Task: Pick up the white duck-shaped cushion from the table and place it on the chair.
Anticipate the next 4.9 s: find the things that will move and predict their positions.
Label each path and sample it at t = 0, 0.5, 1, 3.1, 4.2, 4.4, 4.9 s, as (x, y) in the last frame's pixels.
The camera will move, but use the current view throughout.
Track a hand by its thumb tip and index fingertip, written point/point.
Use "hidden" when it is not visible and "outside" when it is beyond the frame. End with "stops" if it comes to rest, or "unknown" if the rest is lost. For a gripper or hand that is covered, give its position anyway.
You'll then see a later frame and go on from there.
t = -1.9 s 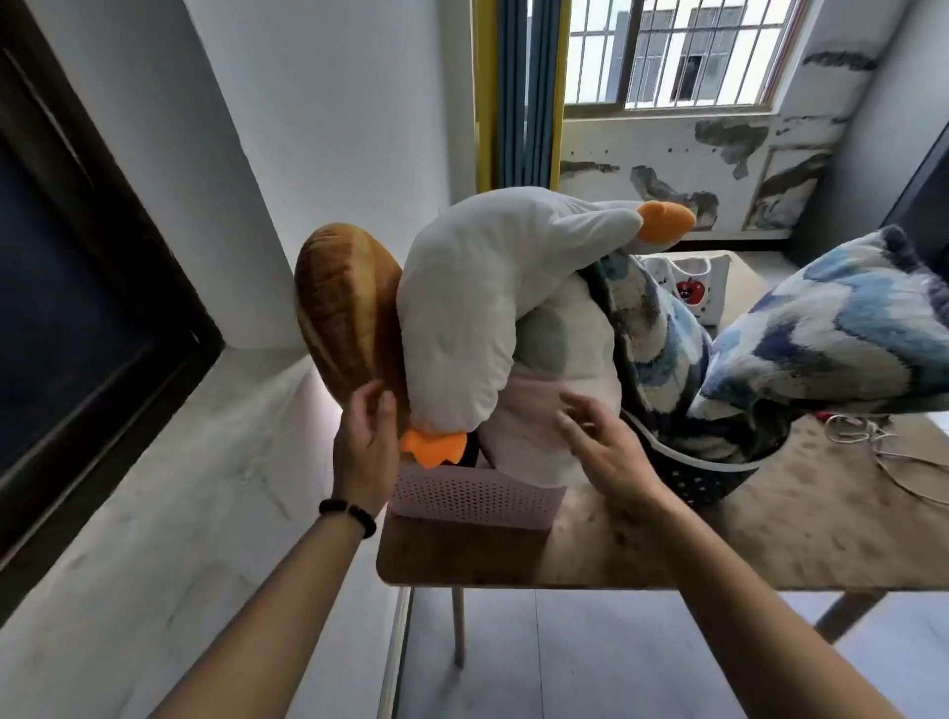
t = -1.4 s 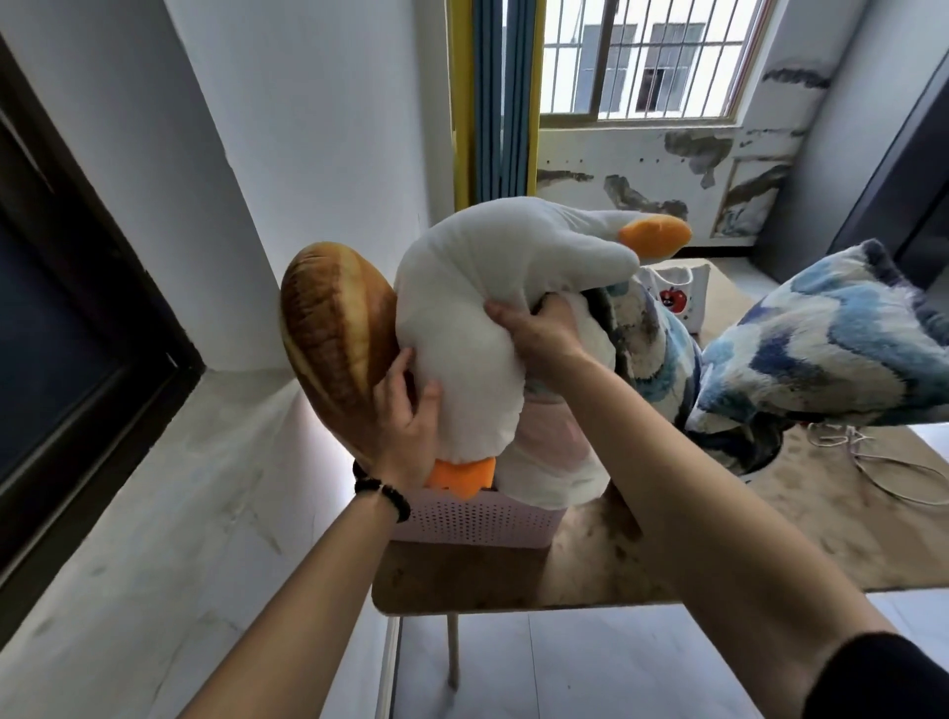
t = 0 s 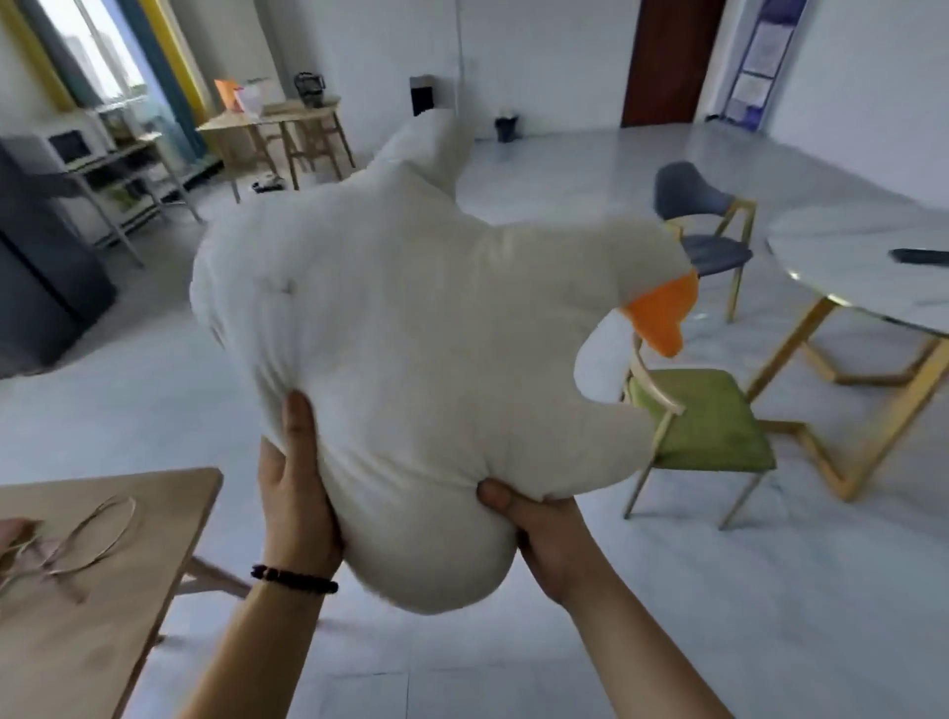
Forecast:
white duck-shaped cushion: (430, 356) (540, 214) (624, 171) (696, 203) (692, 196) (695, 193) (700, 191)
left hand: (299, 393)/(311, 380) (472, 207)/(485, 223) (577, 167)/(580, 187) (671, 205)/(668, 212) (692, 202)/(695, 202) (690, 203)/(694, 203) (704, 206)/(711, 204)
right hand: (472, 501)/(481, 452) (545, 255)/(567, 257) (610, 198)/(632, 206) (701, 216)/(715, 238) (692, 222)/(704, 234) (690, 215)/(706, 220) (713, 231)/(720, 236)

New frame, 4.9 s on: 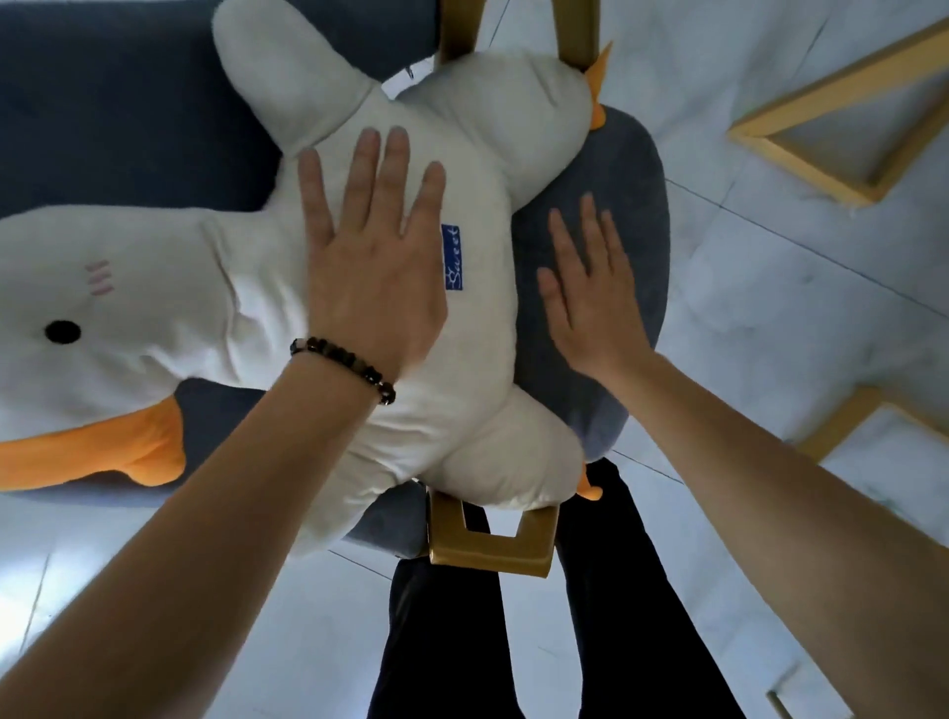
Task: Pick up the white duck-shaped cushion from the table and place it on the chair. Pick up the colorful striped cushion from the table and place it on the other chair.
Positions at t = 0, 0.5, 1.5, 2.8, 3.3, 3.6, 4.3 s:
white duck-shaped cushion: (371, 282) (346, 302) (312, 388) stops
left hand: (424, 230)/(420, 159) (425, 232)/(422, 168) (387, 461)/(352, 396) unknown
right hand: (545, 271)/(557, 222) (482, 182)/(520, 120) (483, 459)/(496, 386) unknown

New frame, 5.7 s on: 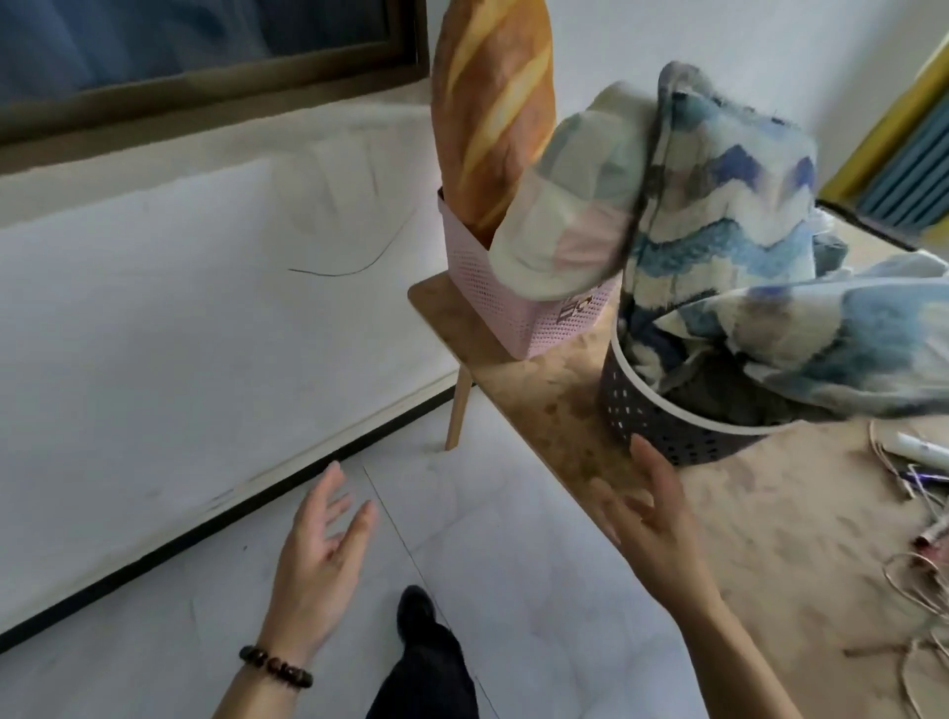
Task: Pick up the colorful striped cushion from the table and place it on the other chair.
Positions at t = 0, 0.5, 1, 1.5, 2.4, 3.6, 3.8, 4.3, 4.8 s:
pastel striped cushion: (575, 200) (575, 200) (571, 197) (613, 100) outside hidden hidden hidden hidden
left hand: (370, 503)/(338, 456) (452, 247)/(446, 217) (486, 253)/(477, 267) (484, 244)/(489, 258) outside unknown
right hand: (594, 479)/(631, 430) (563, 208)/(627, 196) (527, 182)/(600, 188) (546, 98)/(598, 116) unknown

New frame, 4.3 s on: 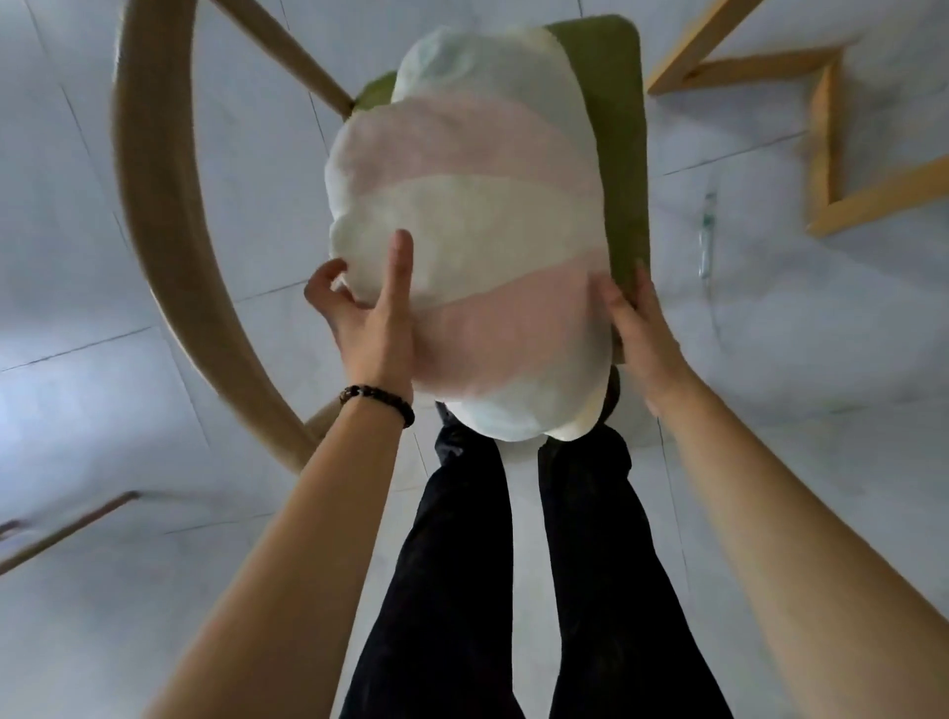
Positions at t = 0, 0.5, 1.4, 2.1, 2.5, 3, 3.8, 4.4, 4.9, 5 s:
pastel striped cushion: (474, 237) (337, 173) (361, 215) (373, 234) (369, 218) (364, 234) (344, 217) (372, 246) (348, 225) (346, 226)
left hand: (405, 236)/(354, 261) (292, 226)/(220, 198) (298, 166)/(267, 105) (411, 116)/(412, 68) (397, 160)/(364, 83) (393, 240)/(357, 166) (296, 199)/(258, 128) (386, 167)/(345, 111) (366, 259)/(330, 179) (364, 279)/(323, 200)
right hand: (595, 268)/(624, 248) (464, 225)/(474, 197) (461, 256)/(510, 208) (461, 174)/(506, 134) (472, 128)/(495, 91) (432, 68)/(439, 94) (435, 203)/(465, 171) (349, 282)/(425, 218) (418, 333)/(485, 283) (408, 336)/(469, 281)

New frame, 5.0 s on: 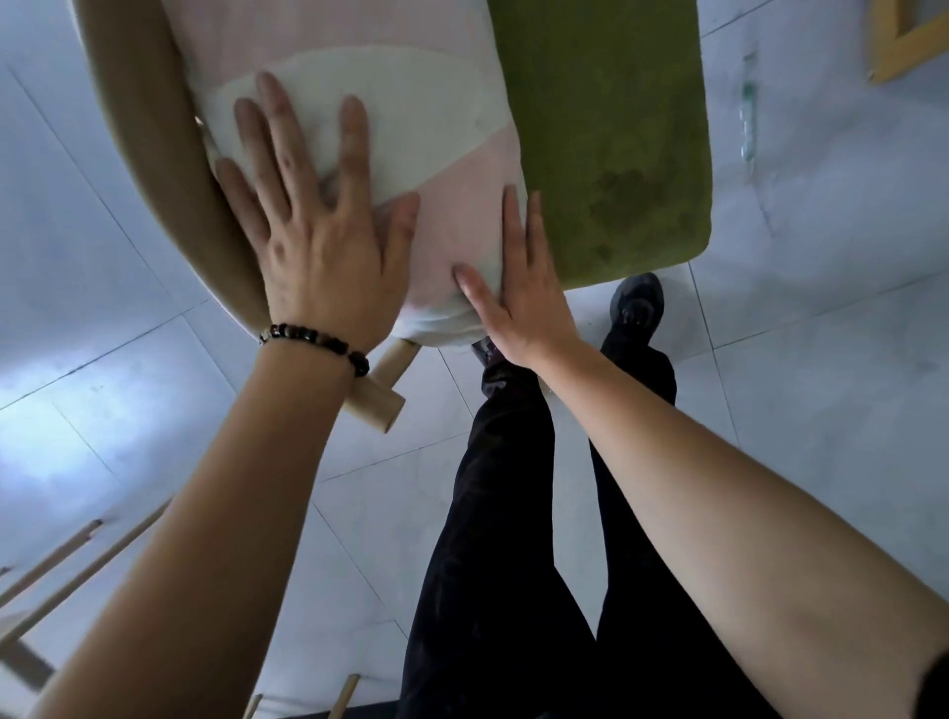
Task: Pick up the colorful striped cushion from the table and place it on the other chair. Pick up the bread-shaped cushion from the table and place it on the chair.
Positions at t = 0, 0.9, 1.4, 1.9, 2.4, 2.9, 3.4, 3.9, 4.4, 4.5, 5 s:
pastel striped cushion: (371, 141) (400, 120) stops

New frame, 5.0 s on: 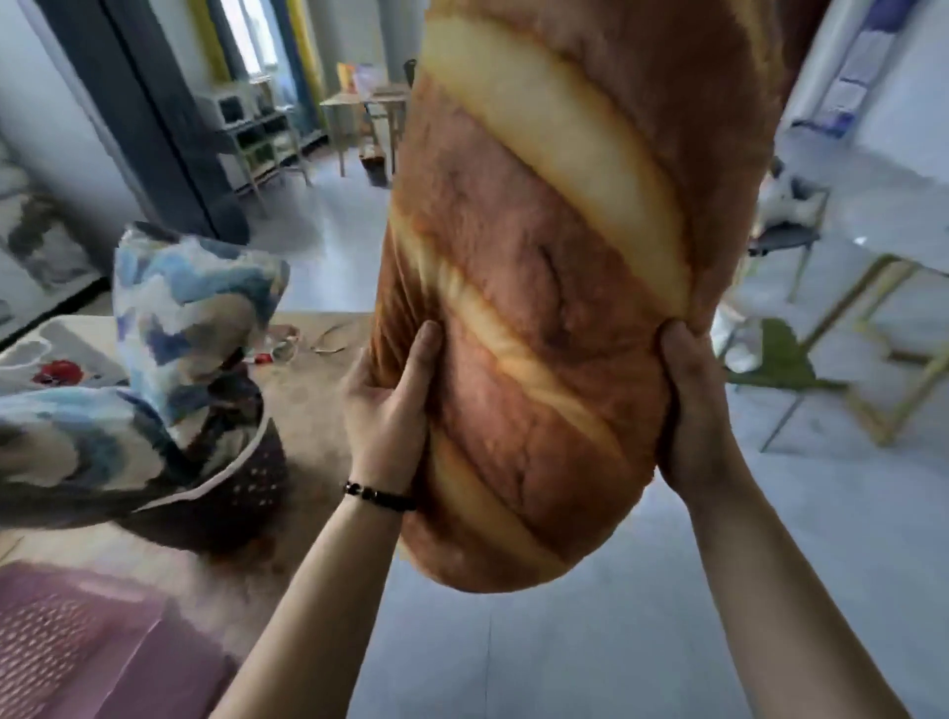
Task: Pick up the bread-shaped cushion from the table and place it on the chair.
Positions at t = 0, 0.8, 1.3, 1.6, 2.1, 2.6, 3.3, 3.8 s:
bread-shaped cushion: (564, 274) outside outside outside outside outside outside outside
left hand: (436, 329)/(432, 316) outside outside outside outside outside outside outside
right hand: (659, 315)/(636, 285) outside outside outside outside outside outside outside

